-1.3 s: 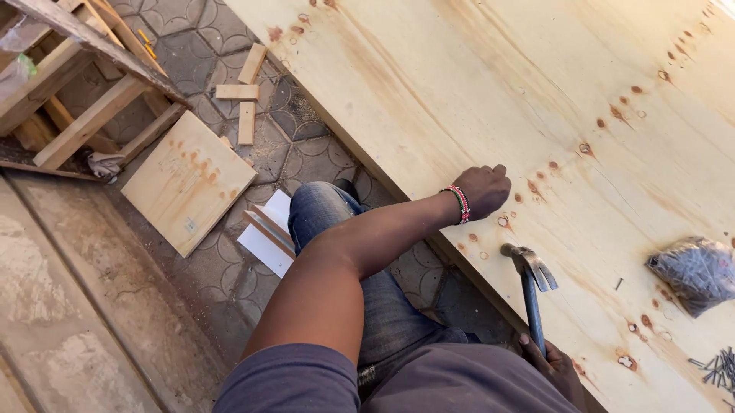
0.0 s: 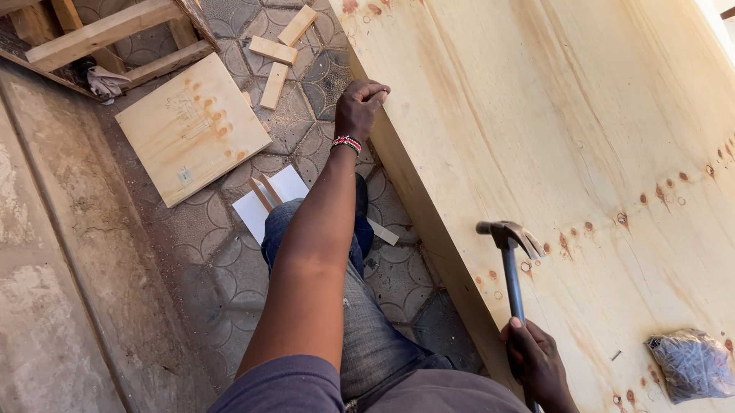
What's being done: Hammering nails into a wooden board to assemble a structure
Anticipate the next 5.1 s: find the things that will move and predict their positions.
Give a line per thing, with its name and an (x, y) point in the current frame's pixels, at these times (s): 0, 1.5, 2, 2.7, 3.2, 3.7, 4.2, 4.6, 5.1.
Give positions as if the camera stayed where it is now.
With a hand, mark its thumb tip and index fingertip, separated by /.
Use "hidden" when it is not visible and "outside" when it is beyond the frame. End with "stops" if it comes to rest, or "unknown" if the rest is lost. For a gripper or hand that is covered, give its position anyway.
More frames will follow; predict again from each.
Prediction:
steel claw hammer: (513, 287) (418, 136) (418, 140) (426, 120) (420, 148) (518, 283) outside outside outside
left hand: (382, 94)/(389, 89) (384, 97)/(386, 93) (399, 114)/(355, 64) (402, 110)/(356, 63) (399, 115)/(355, 68) (420, 158)/(385, 135) (580, 297)/(578, 294) (597, 345)/(589, 323) (574, 293)/(572, 287)
right hand: (512, 319)/(504, 344) (428, 146)/(420, 178) (427, 143)/(425, 180) (436, 147)/(428, 177) (428, 155)/(430, 192) (525, 302)/(509, 324) outside outside outside

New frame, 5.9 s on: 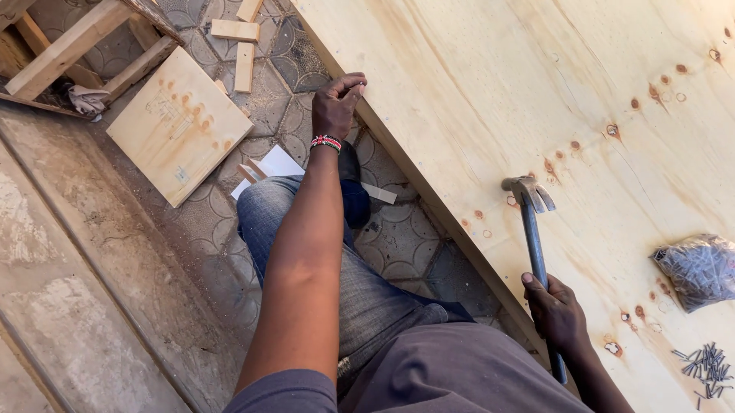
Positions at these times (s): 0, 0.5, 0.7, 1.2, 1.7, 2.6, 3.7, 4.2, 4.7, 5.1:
steel claw hammer: (535, 252) (476, 188) (439, 120) (421, 99) (402, 127) (422, 119) (479, 203) (535, 261) (528, 258) (528, 258)
left hand: (361, 88)/(366, 82) (361, 85)/(367, 81) (362, 83)/(368, 80) (366, 86)/(370, 78) (347, 102)/(346, 61) (344, 104)/(347, 59) (360, 86)/(363, 61) (420, 114)/(409, 77) (498, 157)/(506, 133) (526, 232)/(536, 175)
right hand: (525, 272)/(530, 300) (484, 203)/(471, 234) (451, 143)/(439, 181) (422, 112)/(414, 151) (410, 133)/(411, 173) (425, 121)/(430, 162) (490, 221)/(496, 231) (546, 283)/(552, 280) (639, 350)/(659, 362) (701, 339)/outside

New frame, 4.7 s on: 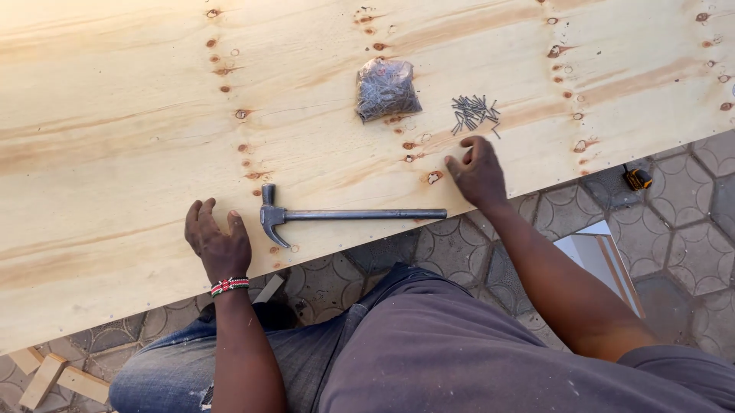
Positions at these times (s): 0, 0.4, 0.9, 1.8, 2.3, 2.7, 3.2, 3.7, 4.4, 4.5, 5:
steel claw hammer: (339, 215) (339, 215) (349, 203) (365, 195) (365, 195) (337, 197) (348, 206) (389, 168) outside outside outside
handful of nails: (473, 112) (473, 112) (466, 104) (465, 102) (367, 185) hidden hidden hidden hidden hidden hidden
left hand: (231, 214)/(212, 201) (307, 217)/(256, 193) (329, 211)/(269, 187) (358, 158)/(361, 149) (349, 171)/(369, 171) (356, 178)/(361, 210) (384, 197)/(374, 215) (413, 180)/(402, 200) (601, 305)/(604, 296) (682, 256)/(668, 262) outside
right hand: (446, 159)/(462, 145) (443, 115)/(495, 93) (469, 99)/(477, 94) (460, 95)/(460, 101) (372, 171)/(357, 179) (393, 202)/(397, 180) (388, 204)/(401, 185) (416, 167)/(424, 144) outside outside outside

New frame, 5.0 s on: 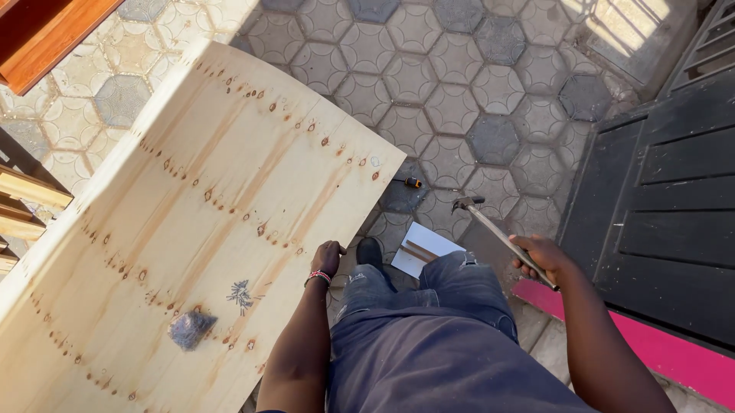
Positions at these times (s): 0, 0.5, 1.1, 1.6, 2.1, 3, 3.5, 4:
steel claw hammer: (498, 234) (556, 168) (486, 33) (382, 13) (315, 46) (307, 80) stops
left hand: (341, 243)/(348, 251) (368, 196)/(375, 200) (392, 133)/(393, 142) (325, 95)/(321, 108) (315, 85)/(322, 97) (315, 82)/(314, 97) (324, 90)/(324, 103) (388, 137)/(394, 146)
right hand: (511, 237)/(515, 247) (562, 165)/(568, 179) (493, 24)/(506, 27) (388, 7)/outside (325, 37)/(324, 32) (278, 65)/(275, 79) (268, 74)/(279, 65) (270, 74)/(278, 66)

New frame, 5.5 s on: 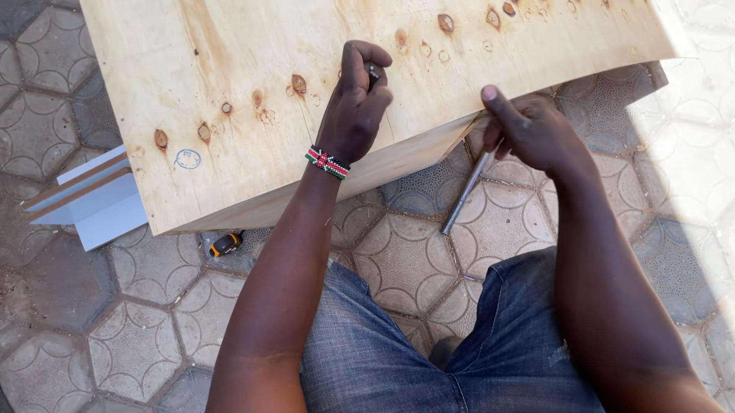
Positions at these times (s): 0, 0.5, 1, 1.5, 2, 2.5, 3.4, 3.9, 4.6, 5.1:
steel claw hammer: (473, 178) (475, 167) (475, 166) (479, 165) (520, 153) (554, 237) (537, 164) (620, 143) (517, 193) (522, 179)
handful of nails: (373, 75) (358, 74) (344, 73) (331, 72) stops
small steel nail: hidden hidden hidden (413, 86) (423, 113) (422, 126) (424, 124) (421, 127) hidden hidden
left hand: (379, 94)/(383, 66) (332, 48)/(342, 32) (327, 47)/(325, 42) (414, 87)/(420, 75) (418, 112)/(427, 106) (421, 122)/(428, 120) (421, 121)/(430, 124) (400, 113)/(434, 104) (397, 121)/(436, 103) (394, 117)/(436, 103)
right hand: (482, 87)/(486, 151) (455, 184)/(473, 197) (449, 199)/(462, 214) (454, 200)/(461, 206) (507, 157)/(506, 166) (555, 287)/(522, 270) (525, 186)/(520, 206) (586, 191)/(564, 187) (497, 200)/(523, 229) (504, 187)/(530, 226)

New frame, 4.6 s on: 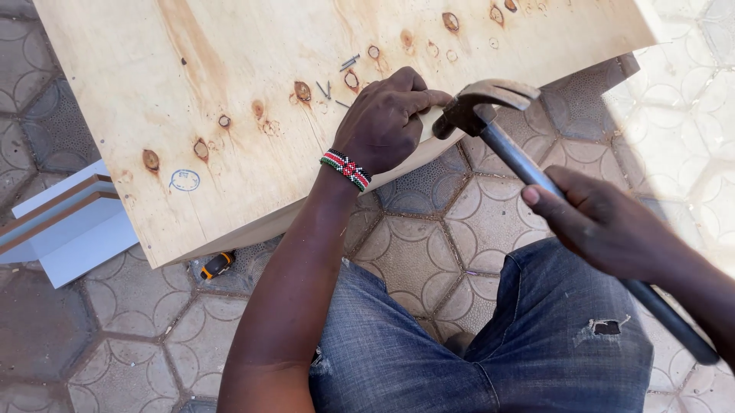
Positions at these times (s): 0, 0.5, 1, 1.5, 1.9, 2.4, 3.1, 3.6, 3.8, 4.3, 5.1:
steel claw hammer: (542, 186) (548, 172) (524, 191) (522, 201) (517, 195) (504, 208) (452, 218) (458, 207) (526, 152) (474, 178) (464, 246)
small steel nail: (322, 89) (322, 89) (322, 89) (333, 107) (344, 124) (334, 164) (339, 164) (334, 166) (337, 167) hidden hidden
left hand: (412, 119)/(451, 99) (408, 116)/(451, 99) (399, 78)/(424, 60) (334, 96)/(328, 103) (336, 128)/(343, 104) (332, 165)/(333, 168) (335, 172)/(331, 168) (331, 173)/(333, 172) (302, 176)/(335, 147) (302, 183)/(334, 150) (309, 136)/(307, 115)
right hand: (527, 195)/(554, 222) (535, 181)/(564, 218) (509, 196)/(526, 220) (509, 197)/(510, 223) (507, 193)/(504, 222) (499, 221)/(475, 215) (448, 235)/(418, 168) (471, 240)/(446, 155) (515, 223)/(564, 126) (485, 229)/(491, 157) (455, 254)/(437, 196)

